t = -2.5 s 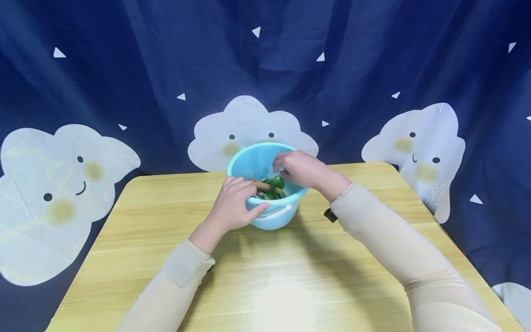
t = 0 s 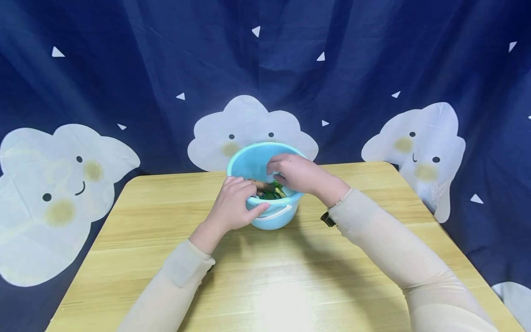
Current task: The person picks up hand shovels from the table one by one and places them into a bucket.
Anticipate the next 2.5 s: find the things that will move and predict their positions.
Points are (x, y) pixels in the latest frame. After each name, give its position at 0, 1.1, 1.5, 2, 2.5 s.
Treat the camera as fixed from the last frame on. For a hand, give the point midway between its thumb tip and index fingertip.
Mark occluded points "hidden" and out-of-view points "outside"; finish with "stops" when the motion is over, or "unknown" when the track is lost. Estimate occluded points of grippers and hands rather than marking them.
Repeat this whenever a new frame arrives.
right hand: (269, 177) (280, 175) (287, 181) (288, 186) (286, 195)

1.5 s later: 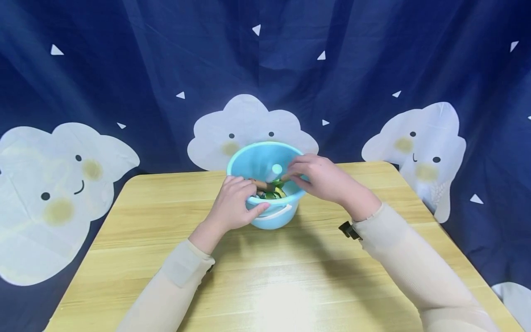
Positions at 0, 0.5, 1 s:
right hand: (287, 180) (288, 185) (286, 194)

